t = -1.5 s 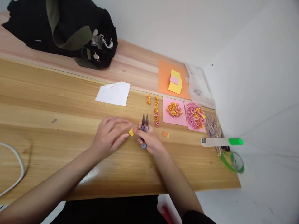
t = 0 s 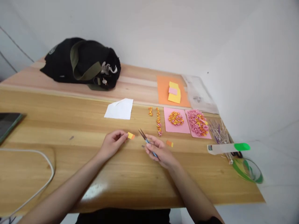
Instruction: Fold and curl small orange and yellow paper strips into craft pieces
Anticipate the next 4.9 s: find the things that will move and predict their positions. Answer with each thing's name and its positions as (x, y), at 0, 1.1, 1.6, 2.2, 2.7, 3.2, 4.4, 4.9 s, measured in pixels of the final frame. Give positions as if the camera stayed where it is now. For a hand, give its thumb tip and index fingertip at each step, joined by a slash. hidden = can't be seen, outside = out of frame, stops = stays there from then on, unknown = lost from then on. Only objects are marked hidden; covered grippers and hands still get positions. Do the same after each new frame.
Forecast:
blue-handled thread snips: (147, 141) (143, 148) stops
small yellow and orange paper strip: (131, 136) (133, 142) (134, 143) (133, 143) (133, 142) (131, 140) (133, 143) (133, 143)
left hand: (130, 135)/(127, 140) (132, 140)/(130, 145) (132, 141)/(130, 146) (132, 142)/(131, 146) (131, 142)/(130, 147) (130, 140)/(128, 145) (132, 143)/(130, 148) (132, 143)/(131, 147)
right hand: (145, 144)/(142, 139) (143, 149)/(137, 148) stops

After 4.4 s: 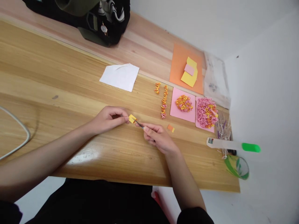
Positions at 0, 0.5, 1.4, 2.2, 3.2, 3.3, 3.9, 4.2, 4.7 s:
blue-handled thread snips: (143, 127) (142, 127) (154, 121) (147, 117) (139, 122) stops
small yellow and orange paper strip: (132, 119) (132, 119) (128, 112) (128, 110) (127, 111) (128, 111) (130, 113) (129, 113) (128, 110)
left hand: (130, 118)/(128, 123) (131, 118)/(128, 123) (126, 112)/(122, 119) (123, 110)/(122, 118) (123, 110)/(121, 117) (123, 111)/(122, 117) (125, 112)/(124, 119) (125, 112)/(124, 119) (124, 110)/(123, 116)
right hand: (143, 127)/(134, 126) (143, 127)/(134, 126) (158, 122)/(147, 121) (147, 116)/(139, 121) (141, 121)/(133, 126) stops

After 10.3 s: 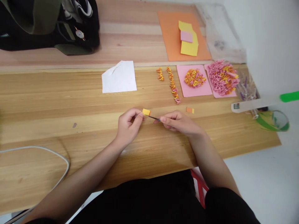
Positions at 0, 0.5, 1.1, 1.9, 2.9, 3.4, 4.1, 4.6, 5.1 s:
blue-handled thread snips: (158, 119) (164, 107) (159, 113) (164, 114) stops
small yellow and orange paper strip: (147, 112) (145, 111) (148, 114) (160, 126) (162, 131) stops
left hand: (141, 114)/(143, 121) (139, 112)/(141, 119) (143, 114)/(144, 121) (158, 124)/(158, 134) (160, 128)/(159, 138) stops
right hand: (159, 119)/(155, 126) (162, 110)/(158, 110) (161, 118)/(158, 111) (162, 124)/(161, 129) (162, 127)/(161, 132) stops

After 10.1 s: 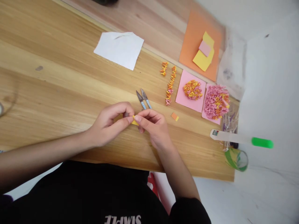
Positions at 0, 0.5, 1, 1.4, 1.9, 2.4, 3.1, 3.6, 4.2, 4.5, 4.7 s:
small yellow and orange paper strip: (135, 121) (136, 118) (135, 116) (129, 126) (137, 114) (138, 113) stops
left hand: (136, 117)/(130, 123) (136, 118)/(131, 124) (132, 113)/(129, 117) (133, 118)/(128, 122) (137, 118)/(132, 124) (137, 117)/(135, 119) (140, 115)/(138, 115) stops
right hand: (133, 116)/(137, 119) (135, 114)/(138, 117) (124, 123)/(135, 125) (129, 120)/(133, 124) (141, 112)/(141, 116) (142, 112)/(143, 117) (144, 112)/(143, 118) stops

